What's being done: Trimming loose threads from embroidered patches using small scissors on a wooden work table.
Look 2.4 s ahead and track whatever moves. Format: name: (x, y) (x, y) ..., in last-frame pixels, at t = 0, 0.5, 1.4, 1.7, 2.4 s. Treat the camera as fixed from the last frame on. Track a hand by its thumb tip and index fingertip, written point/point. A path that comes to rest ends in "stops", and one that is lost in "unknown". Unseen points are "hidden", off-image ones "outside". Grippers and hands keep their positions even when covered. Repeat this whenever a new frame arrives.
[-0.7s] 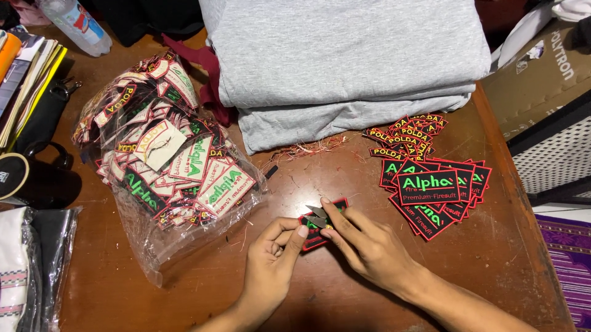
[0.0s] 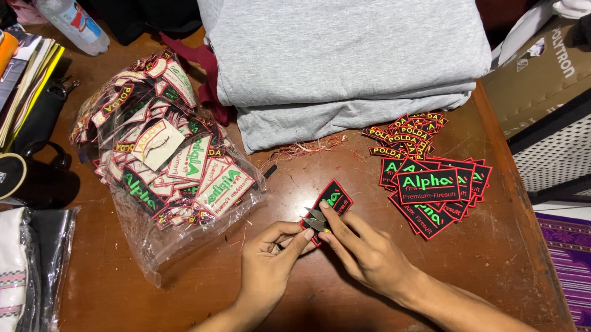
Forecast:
left hand: (309, 236)/(306, 234) (308, 238)/(307, 232) (295, 226)/(302, 227) (299, 229)/(307, 228) (309, 239)/(307, 230)

